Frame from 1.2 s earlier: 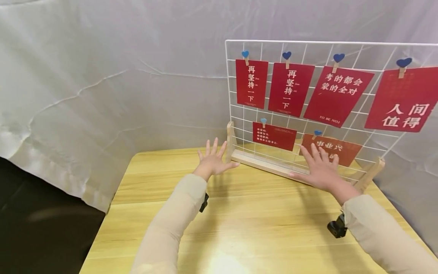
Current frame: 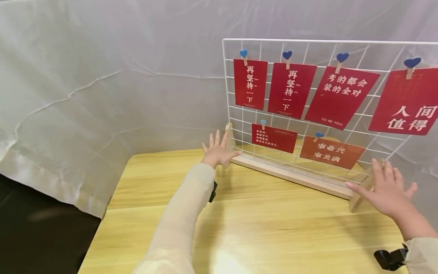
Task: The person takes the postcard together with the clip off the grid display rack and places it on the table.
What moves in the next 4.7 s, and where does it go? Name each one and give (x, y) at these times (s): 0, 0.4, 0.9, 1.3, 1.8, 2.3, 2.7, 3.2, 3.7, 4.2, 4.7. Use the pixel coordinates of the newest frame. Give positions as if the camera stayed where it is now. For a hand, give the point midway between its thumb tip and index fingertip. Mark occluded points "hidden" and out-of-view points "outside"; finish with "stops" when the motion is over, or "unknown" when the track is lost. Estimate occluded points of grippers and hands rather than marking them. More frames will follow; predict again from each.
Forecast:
left hand: (235, 141) (237, 137) (238, 131) stops
right hand: (363, 171) (376, 169) (373, 165) (374, 164) (373, 164) (374, 164) (377, 162) stops

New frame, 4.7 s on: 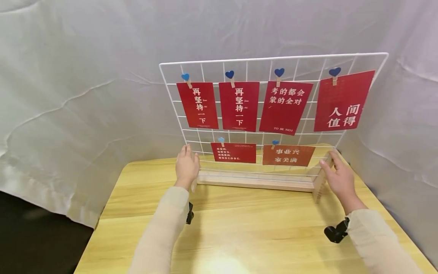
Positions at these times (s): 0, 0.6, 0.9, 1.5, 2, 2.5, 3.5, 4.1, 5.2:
left hand: (194, 148) (194, 149) (194, 149) (195, 149) (194, 150) (194, 150) (191, 147) (189, 130) (184, 92)

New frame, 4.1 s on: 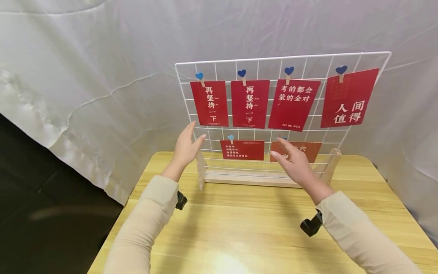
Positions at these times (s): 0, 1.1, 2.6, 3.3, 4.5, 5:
red postcard with vertical white text: (210, 104) (210, 104) (210, 104) (210, 104) (213, 115) (215, 128)
left hand: (201, 128) (198, 90) (201, 73) (202, 73) (200, 74) (197, 75)
right hand: (275, 146) (243, 125) (227, 116) (224, 105) (229, 108) (232, 121)

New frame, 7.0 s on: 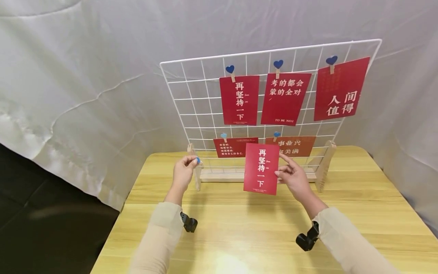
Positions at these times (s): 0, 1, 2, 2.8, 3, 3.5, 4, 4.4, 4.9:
red postcard with vertical white text: (261, 169) (295, 198) (315, 214) (320, 217) stops
wooden clip with light blue heart: (198, 162) (198, 198) (201, 208) (199, 207) (199, 208) (200, 208) (200, 209) stops
left hand: (199, 159) (198, 195) (199, 206) (198, 207) (198, 207) (198, 208) (197, 207) (195, 201) (200, 187)
right hand: (279, 161) (312, 191) (331, 209) (338, 213) (339, 212) (340, 213) (341, 212) (337, 205) (314, 194)

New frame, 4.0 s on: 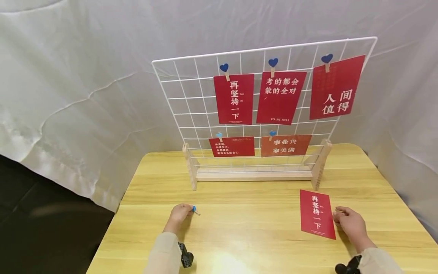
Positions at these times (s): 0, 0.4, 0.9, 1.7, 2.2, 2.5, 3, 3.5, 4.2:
left hand: (193, 207) (191, 202) (196, 187) (206, 160) (214, 140) (220, 126) (223, 103) (222, 82) (226, 66)
right hand: (337, 211) (332, 203) (310, 192) (286, 164) (277, 150) (272, 139) (267, 125) (261, 114) (257, 104)

